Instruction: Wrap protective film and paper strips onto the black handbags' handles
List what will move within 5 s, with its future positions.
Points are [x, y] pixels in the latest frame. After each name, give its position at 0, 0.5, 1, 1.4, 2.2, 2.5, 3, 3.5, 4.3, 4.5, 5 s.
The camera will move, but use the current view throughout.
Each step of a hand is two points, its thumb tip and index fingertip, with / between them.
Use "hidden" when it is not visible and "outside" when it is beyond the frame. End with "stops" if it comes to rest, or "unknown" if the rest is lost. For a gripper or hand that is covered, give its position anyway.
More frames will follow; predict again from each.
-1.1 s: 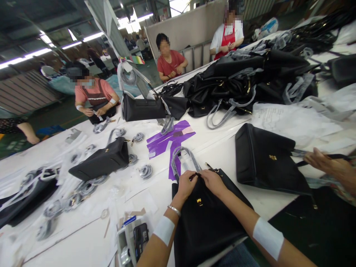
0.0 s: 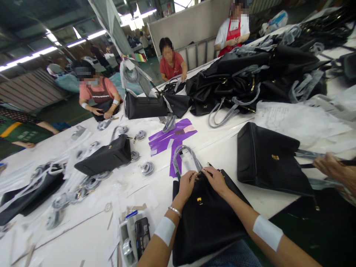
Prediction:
black handbag with gold clasp and wrapped handles: [207, 215] [207, 214] [208, 213] [209, 214] [214, 216] [208, 217] [201, 206] [196, 197] [203, 220] [202, 221] [202, 218]
long white paper strip: hidden hidden hidden hidden [168, 144] [168, 144] [168, 144] [167, 146] [201, 207] [202, 219] [194, 232]
left hand: [197, 175]/[200, 175] [201, 177]/[200, 170] [200, 177]/[203, 172] [200, 176]/[200, 170] [207, 175]/[209, 180] [210, 189]/[213, 194] [207, 195]/[211, 200] [202, 191]/[206, 195] [195, 193]/[199, 194] [197, 200]/[201, 203] [192, 215]/[187, 204]
right hand: [204, 170]/[201, 172] [205, 171]/[204, 171] [204, 175]/[200, 170] [205, 178]/[204, 173] [205, 209]/[210, 212] [218, 216]/[223, 221] [173, 150]/[169, 151] [169, 146]/[169, 146] [199, 187]/[198, 197] [195, 195]/[193, 200] [197, 192]/[193, 192]

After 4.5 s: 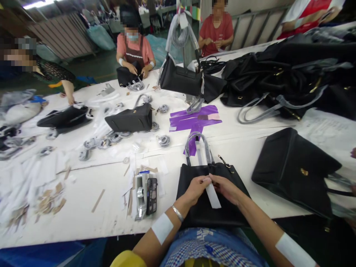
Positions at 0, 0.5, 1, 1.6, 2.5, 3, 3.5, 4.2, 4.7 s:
long white paper strip: [212, 195] [201, 202] [205, 202] [203, 197] [205, 191] [206, 187] [208, 180] [210, 175] [213, 173]
left hand: [213, 179]/[214, 183] [204, 189]/[199, 180] [212, 193]/[207, 182] [212, 189]/[206, 175] [214, 181]/[209, 177] [213, 175]/[210, 176] [214, 168]/[212, 170] [214, 172]/[211, 172] [211, 176]/[213, 177]
right hand: [211, 175]/[206, 179] [215, 174]/[209, 172] [216, 175]/[209, 173] [214, 176]/[209, 174] [215, 172]/[210, 173] [215, 169]/[213, 173] stops

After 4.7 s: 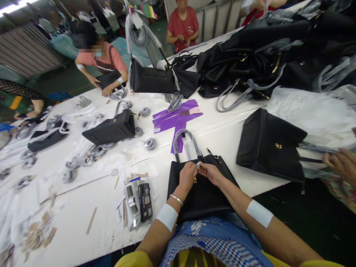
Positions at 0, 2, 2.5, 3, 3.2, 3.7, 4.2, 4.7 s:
black handbag with gold clasp and wrapped handles: [201, 188] hidden hidden [194, 199] [197, 198] [199, 198] stops
long white paper strip: [198, 166] hidden hidden [185, 179] [188, 175] [189, 177] [191, 175] [191, 178]
right hand: [198, 162]/[198, 166] [127, 243]/[130, 241] [140, 243]/[138, 247] [176, 179]/[185, 182] [188, 175]/[196, 178] [189, 171]/[196, 176] [192, 177]/[196, 178] [190, 175]/[192, 176]

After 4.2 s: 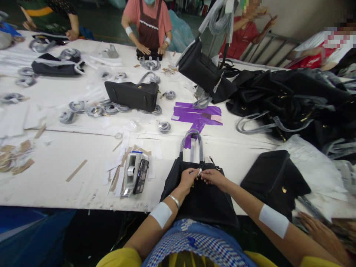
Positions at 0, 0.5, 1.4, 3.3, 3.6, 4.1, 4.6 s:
black handbag with gold clasp and wrapped handles: [200, 195] [199, 194] [196, 192] [49, 79] stops
left hand: [201, 169]/[199, 174] [200, 169]/[199, 175] [199, 169]/[201, 175] [156, 127]/[154, 127] [182, 150]/[188, 145] unknown
right hand: [199, 175]/[201, 177] [198, 173]/[198, 174] [200, 170]/[200, 172] [223, 157]/[217, 156] [217, 135]/[212, 134] [198, 105]/[197, 105] [256, 70]/[256, 75]

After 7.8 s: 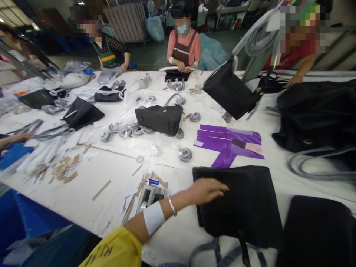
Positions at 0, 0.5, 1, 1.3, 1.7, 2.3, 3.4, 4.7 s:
black handbag with gold-tipped strap: hidden hidden hidden [243, 209] [251, 229] [248, 224] [245, 223] [243, 216]
small white paper piece: [198, 143] [198, 143] [204, 182] [210, 235] outside outside outside [216, 261]
left hand: [220, 192]/[223, 189] [193, 132]/[191, 136] [209, 185]/[205, 179] [219, 259]/[208, 241] outside outside outside outside

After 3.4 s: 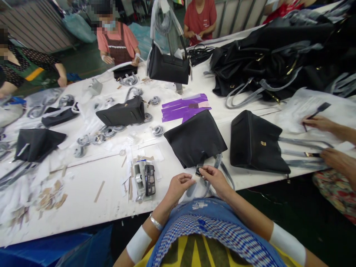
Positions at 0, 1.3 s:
left hand: [196, 181]/[193, 179] [196, 171]/[194, 171]

